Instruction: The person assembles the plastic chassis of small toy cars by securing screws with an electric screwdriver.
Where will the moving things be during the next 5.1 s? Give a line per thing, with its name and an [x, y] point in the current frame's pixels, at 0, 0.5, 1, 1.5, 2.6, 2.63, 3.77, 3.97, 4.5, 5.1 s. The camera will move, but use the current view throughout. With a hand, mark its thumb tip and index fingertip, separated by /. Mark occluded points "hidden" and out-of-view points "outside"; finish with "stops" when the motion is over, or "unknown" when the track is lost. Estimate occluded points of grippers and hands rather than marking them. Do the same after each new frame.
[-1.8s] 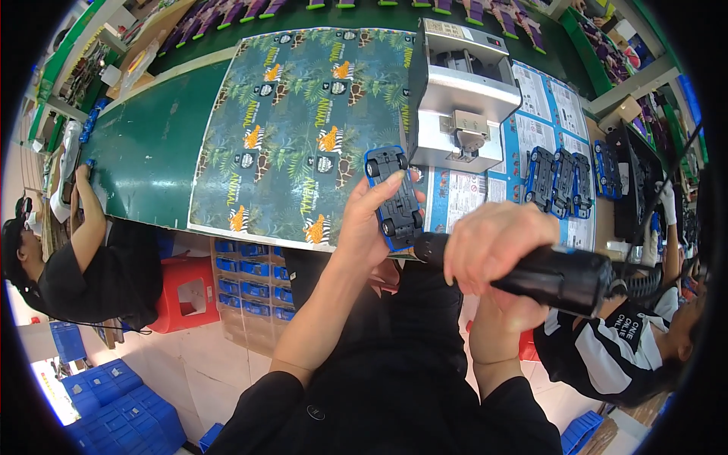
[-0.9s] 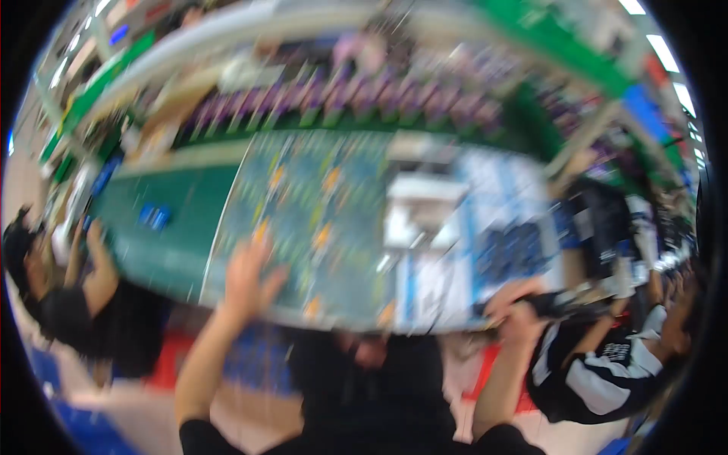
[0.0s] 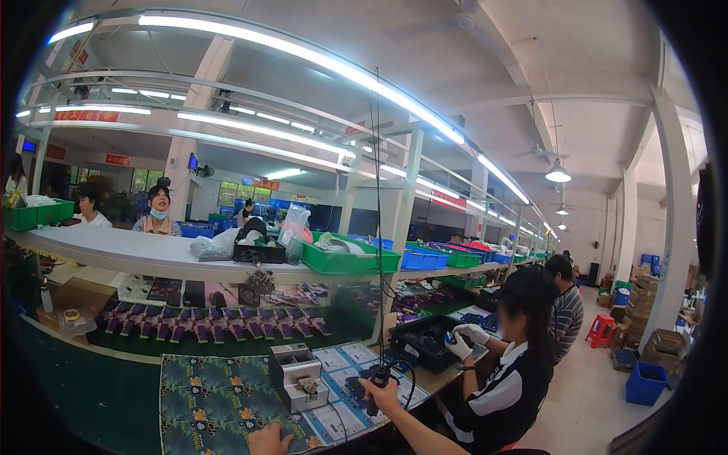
black electric screwdriver: [378, 388] [376, 389] [383, 388] [383, 390] [403, 378] [406, 378] [376, 384] [358, 384] [350, 393] [355, 376]
blue toy car with black chassis: [354, 387] [354, 387] [354, 387] [354, 387] [354, 387] [354, 387] [304, 427] [289, 431] [298, 432] [297, 432]
left hand: [291, 436]/[278, 427] [291, 437]/[277, 430] [294, 440]/[280, 435] [290, 438]/[279, 436] [300, 420]/[293, 417] [312, 415]/[305, 411] [291, 408]/[297, 409] [280, 416]/[286, 419] stops
right hand: [361, 382]/[367, 389] [360, 383]/[367, 389] [370, 382]/[375, 386] [368, 390]/[375, 388] [396, 374]/[397, 378] [397, 374]/[398, 377] [373, 377]/[375, 377] [348, 381]/[352, 381] [340, 390]/[344, 390] [352, 371]/[349, 373]

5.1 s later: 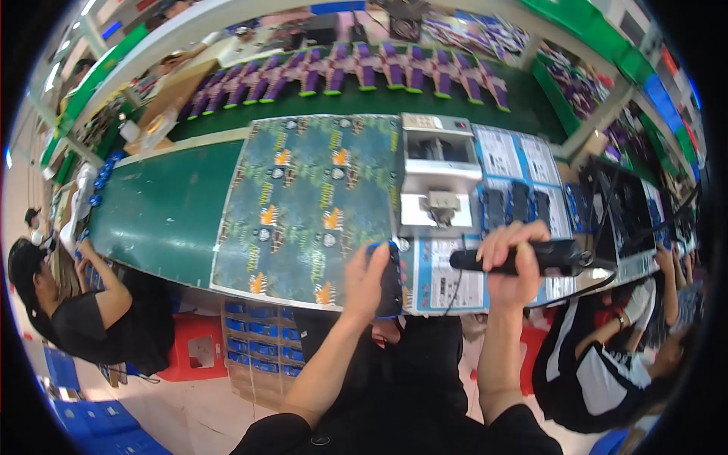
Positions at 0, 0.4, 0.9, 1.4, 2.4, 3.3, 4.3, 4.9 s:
black electric screwdriver: [521, 258] [514, 207] [495, 188] [473, 265] [450, 262] [504, 192] [444, 268] [442, 271]
blue toy car with black chassis: [387, 280] [389, 277] [393, 275] [393, 278] [394, 279] [364, 263] [367, 257] [375, 259]
left hand: [385, 246]/[392, 250] [389, 248]/[394, 249] [395, 247]/[398, 245] [398, 255]/[397, 247] [403, 257]/[396, 246] [372, 261]/[363, 226] [379, 254]/[374, 234] [385, 252]/[381, 237]
right hand: [523, 250]/[517, 242] [481, 192]/[494, 189] [466, 170]/[477, 173] [485, 265]/[476, 241] [436, 267]/[436, 246] [461, 180]/[474, 184] [408, 284]/[412, 266] [406, 297]/[414, 283]

